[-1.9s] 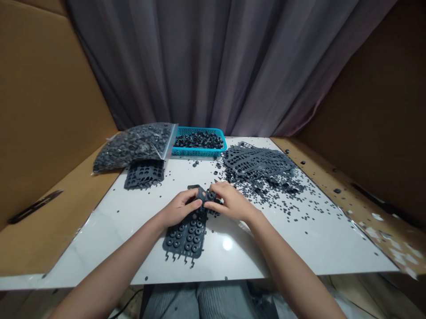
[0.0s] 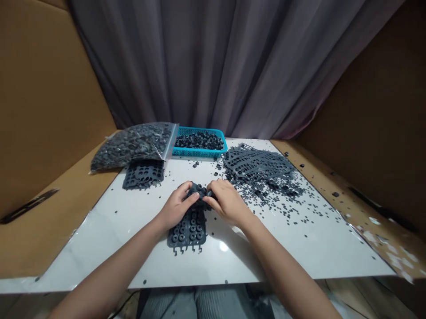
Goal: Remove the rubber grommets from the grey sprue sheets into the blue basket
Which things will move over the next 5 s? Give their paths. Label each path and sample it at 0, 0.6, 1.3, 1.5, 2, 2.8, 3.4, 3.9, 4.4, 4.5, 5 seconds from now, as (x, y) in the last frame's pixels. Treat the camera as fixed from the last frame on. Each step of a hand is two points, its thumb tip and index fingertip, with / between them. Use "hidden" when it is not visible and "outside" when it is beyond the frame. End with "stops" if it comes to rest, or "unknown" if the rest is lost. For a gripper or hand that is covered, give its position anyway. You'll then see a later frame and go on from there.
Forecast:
grey rubber sprue sheet with grommets: (190, 218) (191, 223) (195, 219) (195, 221) (194, 219) (189, 203) (192, 211) (195, 212) (193, 207) (195, 203) (197, 209)
left hand: (199, 193)/(195, 197) (202, 195)/(203, 206) (202, 197)/(205, 202) (204, 200)/(205, 209) (199, 193)/(202, 202) (193, 189)/(193, 175) (199, 197)/(203, 192) (198, 186)/(196, 192) (189, 180)/(187, 187) (191, 182)/(190, 189) (201, 195)/(203, 205)
right hand: (205, 196)/(209, 197) (202, 200)/(207, 207) (203, 197)/(205, 198) (201, 200)/(206, 202) (205, 190)/(208, 199) (226, 181)/(230, 180) (201, 196)/(209, 194) (198, 196)/(204, 202) (212, 180)/(215, 193) (211, 182)/(213, 191) (203, 197)/(210, 197)

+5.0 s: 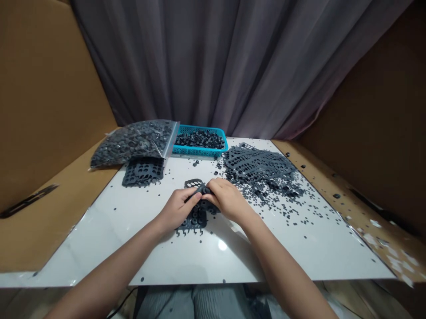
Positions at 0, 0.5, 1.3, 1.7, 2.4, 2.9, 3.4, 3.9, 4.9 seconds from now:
grey rubber sprue sheet with grommets: (196, 207) (197, 216) (188, 188) (188, 188) (188, 204) (184, 199) (183, 194) (187, 194) (183, 186)
left hand: (201, 193)/(202, 204) (203, 197)/(200, 208) (191, 186)/(187, 168) (187, 179)/(187, 172) (187, 180)/(189, 187) (178, 175)/(179, 178) (175, 173)/(179, 177) (184, 181)/(185, 184) (171, 171)/(173, 174)
right hand: (203, 195)/(210, 196) (202, 194)/(205, 203) (191, 135)/(193, 133) (191, 143)/(191, 145) (186, 178)/(193, 186) (187, 171)/(191, 178) (200, 155)/(199, 166) (184, 184)/(194, 187) (214, 150)/(212, 144)

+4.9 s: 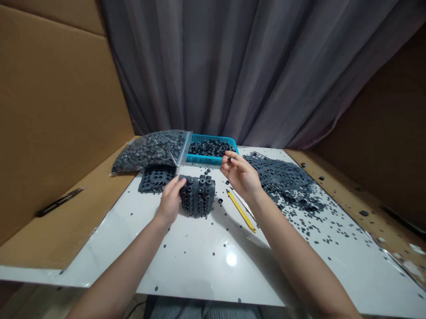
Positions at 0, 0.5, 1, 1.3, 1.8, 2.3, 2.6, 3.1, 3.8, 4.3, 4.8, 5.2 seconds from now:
grey rubber sprue sheet with grommets: (198, 195) (201, 203) (201, 209) (198, 208) (200, 198) (204, 208) (205, 207) (205, 195) (200, 194) (202, 194) (205, 200) (205, 208)
left hand: (187, 179)/(188, 182) (201, 188)/(202, 189) (196, 185)/(196, 191) (196, 183)/(198, 186) (192, 183)/(195, 187) (203, 193)/(198, 201) (203, 192)/(197, 201) (197, 184)/(201, 186) (195, 184)/(192, 177) (209, 200)/(210, 192) (208, 198)/(207, 210) (208, 197)/(205, 209)
right hand: (230, 161)/(227, 154) (202, 189)/(206, 188) (198, 192)/(206, 197) (202, 186)/(207, 192) (204, 183)/(206, 186) (203, 194)/(207, 199) (201, 189)/(209, 196) (221, 154)/(220, 162) (209, 137)/(207, 140) (209, 200)/(209, 195) (206, 203)/(215, 204) (207, 202)/(217, 210)

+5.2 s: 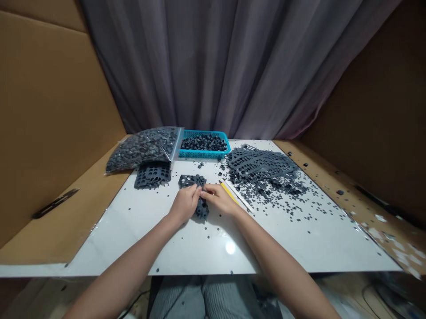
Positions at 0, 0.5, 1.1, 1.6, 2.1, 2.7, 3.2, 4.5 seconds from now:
grey rubber sprue sheet with grommets: (198, 197) (199, 203) (199, 198) (199, 205) (200, 206) (208, 191) (204, 193) (197, 204)
left hand: (201, 187)/(198, 199) (200, 184)/(202, 191) (192, 180)/(198, 188) (210, 199)/(205, 205) (203, 189)/(206, 196) (204, 194)/(205, 185) (203, 194)/(198, 176) (197, 185)/(198, 189)
right hand: (200, 192)/(209, 198) (203, 189)/(207, 192) (214, 180)/(216, 189) (201, 194)/(210, 199) (208, 185)/(213, 193) (223, 174)/(222, 183) (204, 194)/(208, 195) (214, 181)/(220, 191)

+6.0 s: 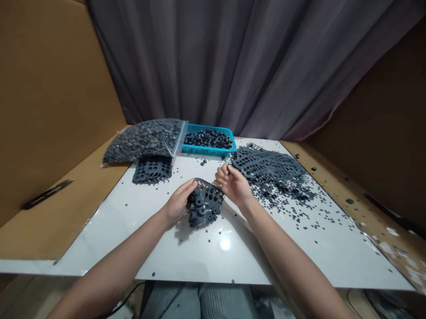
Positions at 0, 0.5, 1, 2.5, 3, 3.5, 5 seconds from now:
grey rubber sprue sheet with grommets: (204, 203) (188, 166) (194, 183) (200, 201) (204, 207) (203, 196) (199, 193)
left hand: (198, 180)/(201, 184) (182, 170)/(177, 156) (201, 183)/(202, 176) (202, 188)/(204, 200) (213, 196)/(203, 205) (202, 185)/(205, 183) (208, 198)/(209, 188)
right hand: (226, 164)/(228, 174) (203, 135)/(203, 133) (208, 169)/(209, 168) (208, 194)/(212, 198) (212, 194)/(220, 204) (226, 157)/(227, 162) (208, 194)/(214, 195)

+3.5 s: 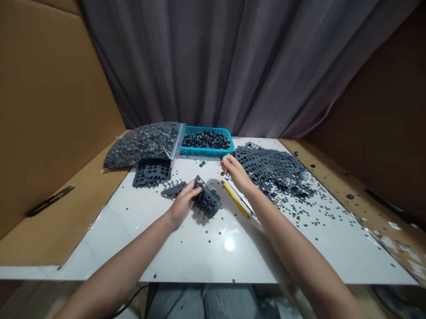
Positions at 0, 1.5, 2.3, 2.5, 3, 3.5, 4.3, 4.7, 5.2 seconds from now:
grey rubber sprue sheet with grommets: (202, 198) (198, 195) (198, 209) (201, 206) (201, 211) (203, 203) (207, 209) (207, 213) (207, 208)
left hand: (200, 187)/(203, 185) (206, 200)/(208, 190) (203, 189)/(199, 186) (200, 187)/(198, 184) (205, 190)/(201, 186) (201, 190)/(201, 183) (208, 199)/(206, 187) (204, 205)/(203, 193) (206, 197)/(201, 191)
right hand: (223, 158)/(224, 163) (207, 196)/(213, 196) (216, 184)/(222, 197) (212, 189)/(217, 198) (209, 194)/(214, 206) (212, 193)/(215, 197) (212, 191)/(219, 202) (211, 194)/(217, 205) (222, 180)/(225, 195)

